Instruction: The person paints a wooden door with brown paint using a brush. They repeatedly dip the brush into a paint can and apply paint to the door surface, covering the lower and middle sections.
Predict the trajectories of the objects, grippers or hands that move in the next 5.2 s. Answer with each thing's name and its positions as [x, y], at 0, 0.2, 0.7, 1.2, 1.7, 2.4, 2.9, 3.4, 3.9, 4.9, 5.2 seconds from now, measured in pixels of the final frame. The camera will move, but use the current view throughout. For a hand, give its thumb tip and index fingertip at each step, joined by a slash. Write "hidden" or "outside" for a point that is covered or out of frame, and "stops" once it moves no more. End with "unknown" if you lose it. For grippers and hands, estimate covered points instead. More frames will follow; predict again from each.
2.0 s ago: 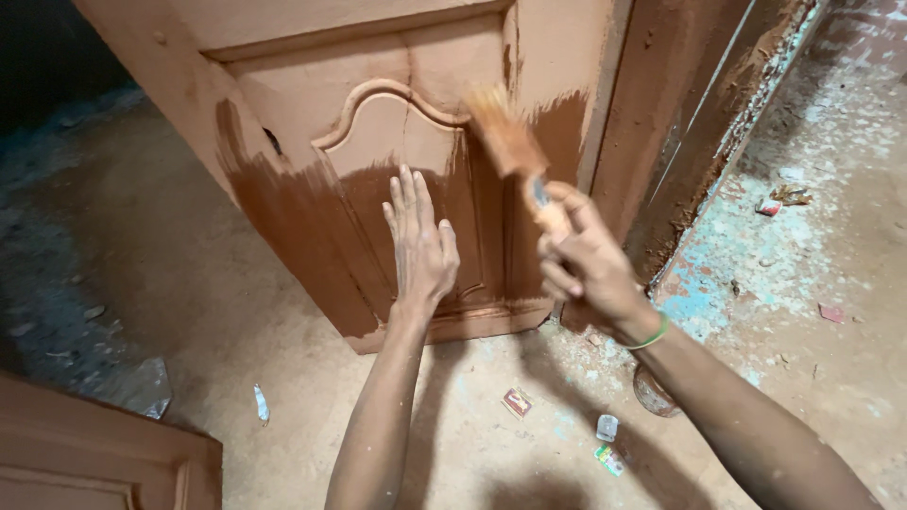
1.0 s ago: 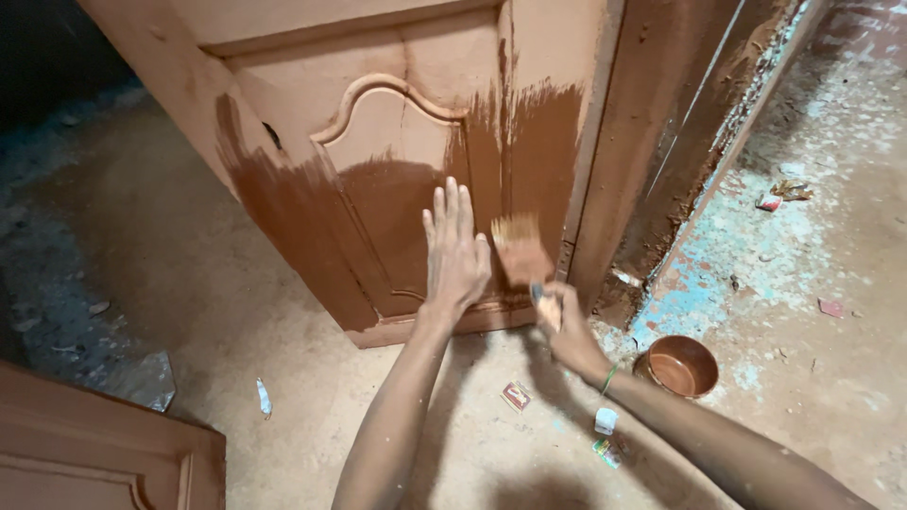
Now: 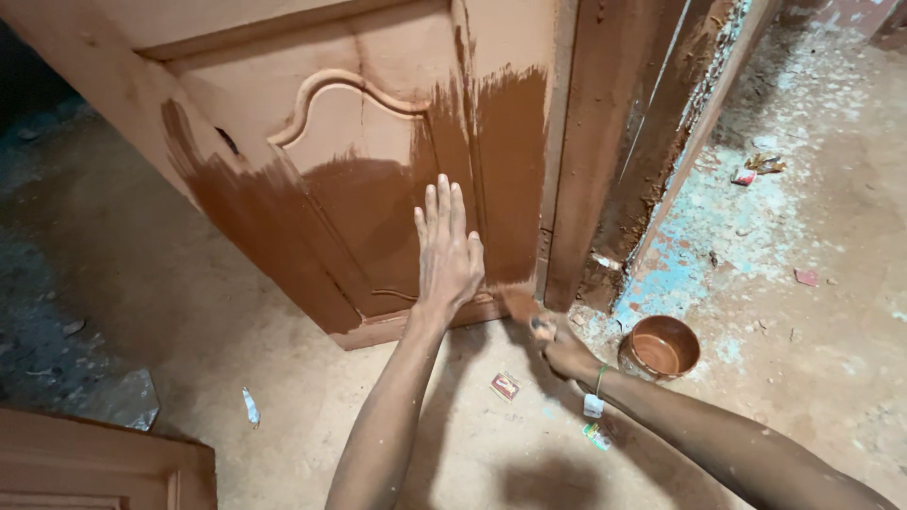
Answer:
wide paint brush with wooden handle: [527, 312] [534, 276] [535, 193] [526, 273] [512, 221] [545, 156] [526, 306] [524, 188] [507, 258] [483, 203] [459, 193]
left hand: [472, 237]/[451, 184] [472, 237]/[451, 186] [475, 239]/[453, 187] [471, 246]/[448, 199] [465, 246]/[439, 197] [461, 247]/[436, 197] [460, 247]/[434, 199] [456, 247]/[428, 201] [455, 245]/[426, 199] [442, 242]/[413, 193] [434, 244]/[405, 197]
right hand: [540, 340]/[539, 319] [544, 305]/[541, 280] [546, 263]/[544, 225] [530, 305]/[525, 281] [524, 280]/[520, 245] [551, 234]/[556, 194] [530, 321]/[524, 305] [537, 260]/[538, 221] [519, 289]/[512, 264] [501, 259]/[495, 225] [483, 267]/[480, 224]

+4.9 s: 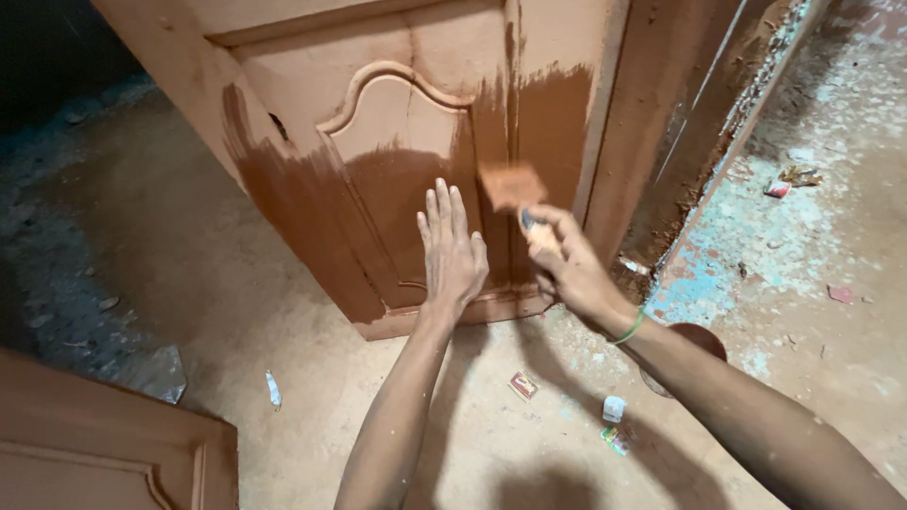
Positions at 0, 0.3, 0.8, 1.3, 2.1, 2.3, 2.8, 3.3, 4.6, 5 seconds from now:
wide paint brush with wooden handle: [520, 198] [497, 188] [495, 225] [465, 247] [502, 257] [512, 323] [569, 322] [466, 359] [590, 325] [510, 338]
left hand: [475, 236]/[450, 186] [467, 237]/[442, 189] [444, 243]/[420, 195] [427, 245]/[400, 197] [467, 287]/[448, 245] [478, 310]/[467, 266] [453, 333]/[438, 295] [447, 327]/[428, 293] [452, 324]/[435, 289] [453, 325]/[438, 290]
right hand: [535, 254]/[530, 221] [516, 261]/[515, 219] [509, 273]/[502, 245] [479, 298]/[474, 266] [502, 301]/[508, 285] [514, 357]/[521, 334] [548, 364]/[568, 343] [474, 385]/[472, 355] [571, 360]/[585, 346] [516, 368]/[521, 350]

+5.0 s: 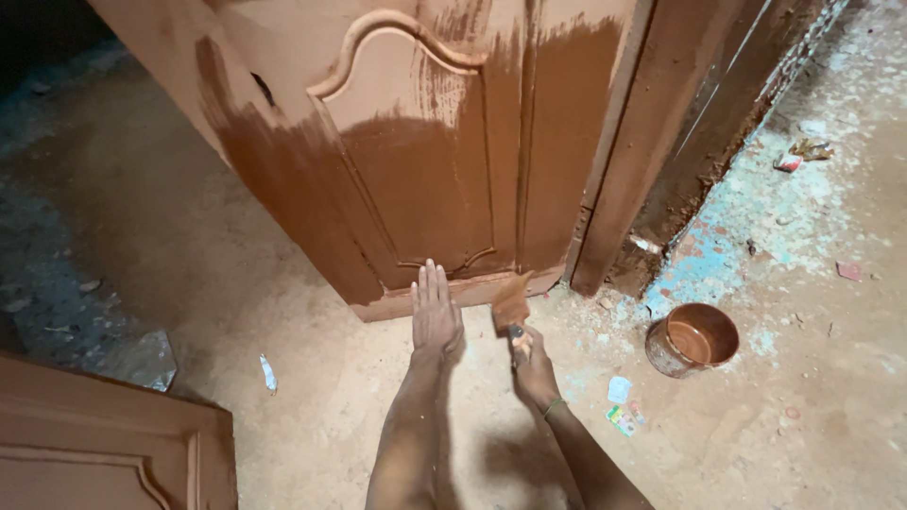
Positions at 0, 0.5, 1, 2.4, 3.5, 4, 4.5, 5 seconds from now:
wide paint brush with wooden handle: [512, 313] [581, 277] [559, 323] [513, 336] [559, 294] [511, 302] [513, 303] [522, 276]
left hand: [453, 301]/[438, 265] [478, 301]/[467, 262] [476, 305]/[464, 266] [455, 306]/[441, 269] [462, 302]/[447, 264] [450, 306]/[433, 268] [453, 305]/[437, 267] [456, 305]/[441, 268]
right hand: [518, 343]/[523, 325] [572, 330]/[584, 302] [561, 354]/[567, 336] [534, 355]/[529, 339] [551, 340]/[564, 314] [517, 341]/[521, 322] [517, 346]/[522, 331] [528, 335]/[530, 302]

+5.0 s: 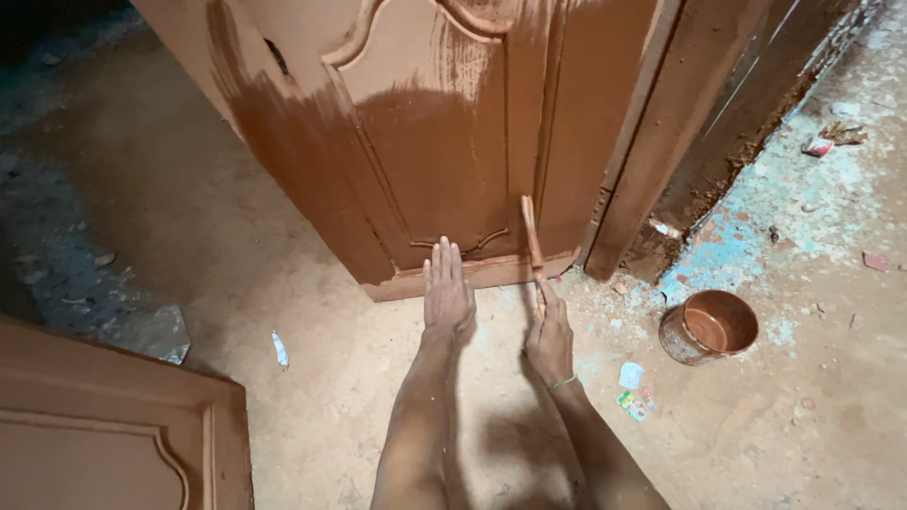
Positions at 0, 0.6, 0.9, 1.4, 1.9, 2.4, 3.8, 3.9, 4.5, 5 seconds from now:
wide paint brush with wooden handle: [534, 252] [547, 283] [471, 322] [574, 286] [510, 273] [488, 284] [478, 295] [472, 295] [418, 301] [416, 295]
left hand: [467, 281]/[452, 243] [465, 279]/[450, 242] [457, 275]/[438, 241] [464, 281]/[449, 244] [460, 282]/[441, 246] [463, 279]/[445, 244] [484, 316]/[488, 346] [493, 314]/[505, 330] [435, 318]/[416, 315] [434, 320]/[418, 310]
right hand: [539, 311]/[542, 279] [533, 324]/[543, 305] [486, 339]/[479, 320] [553, 310]/[560, 302] [523, 323]/[525, 299] [497, 322]/[505, 308] [484, 340]/[493, 310] [483, 339]/[485, 315] [594, 293]/[577, 245] [586, 287]/[572, 243]

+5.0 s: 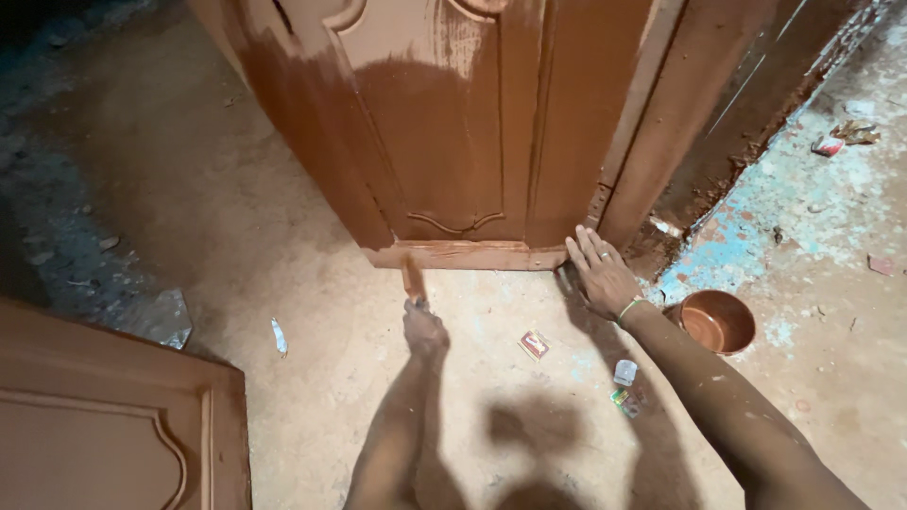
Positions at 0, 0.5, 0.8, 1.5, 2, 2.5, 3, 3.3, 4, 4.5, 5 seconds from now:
wide paint brush with wooden handle: [414, 283] [480, 278] [505, 274] [472, 273] [481, 266] [470, 271] [459, 267] [436, 266] [368, 273] [304, 171] [289, 207]
left hand: [431, 309]/[416, 298] [480, 297]/[485, 279] [504, 291]/[508, 273] [481, 284]/[480, 274] [480, 273]/[484, 267] [473, 273]/[478, 271] [462, 276]/[459, 271] [431, 259]/[449, 273] [406, 272]/[400, 260] [335, 184]/[312, 168] [319, 208]/[296, 213]
right hand: [583, 280]/[571, 236] [588, 284]/[576, 236] [583, 285]/[571, 237] [570, 283]/[560, 241] [569, 301]/[558, 261] [540, 275]/[546, 240] [576, 282]/[577, 231] [579, 279]/[583, 230] [561, 271]/[567, 232] [548, 277]/[549, 232] [557, 284]/[555, 235]

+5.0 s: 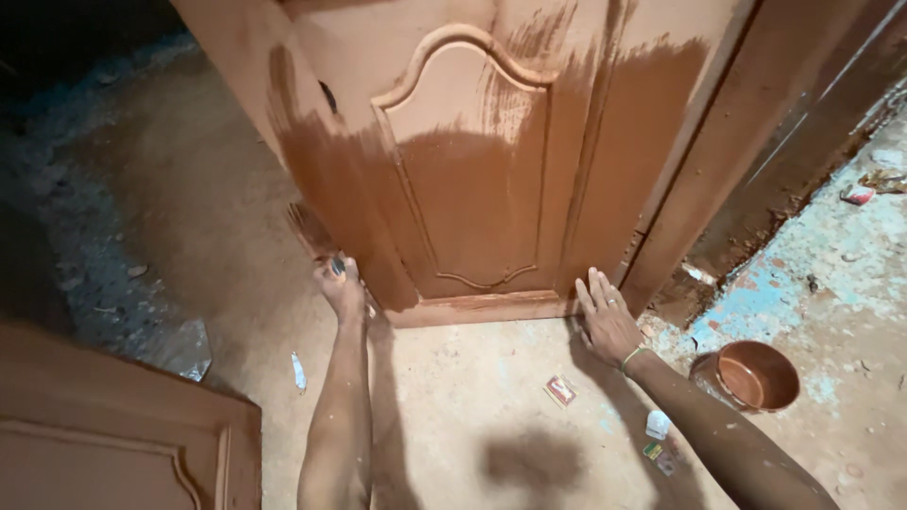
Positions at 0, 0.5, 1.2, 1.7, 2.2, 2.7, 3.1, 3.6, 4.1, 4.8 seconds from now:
wide paint brush with wooden handle: [320, 244] [376, 344] [523, 347] [415, 336] [647, 337] [758, 392] [769, 397] [765, 394] [780, 392] [516, 347]
left hand: [349, 245]/[326, 250] [395, 345]/[377, 358] [533, 364]/[531, 342] [442, 347]/[416, 332] [641, 382]/[636, 341] [722, 402]/[749, 385] [762, 402]/[756, 401] [730, 413]/[730, 405] [739, 415]/[753, 401] [527, 368]/[508, 357]
right hand: [584, 328]/[582, 278] [586, 328]/[580, 279] [597, 338]/[587, 294] [609, 339]/[597, 287] [684, 336]/[680, 280] [844, 387]/[831, 334] [831, 385]/[817, 351] [830, 383]/[822, 352] [830, 386]/[823, 352] [691, 425]/[681, 425]

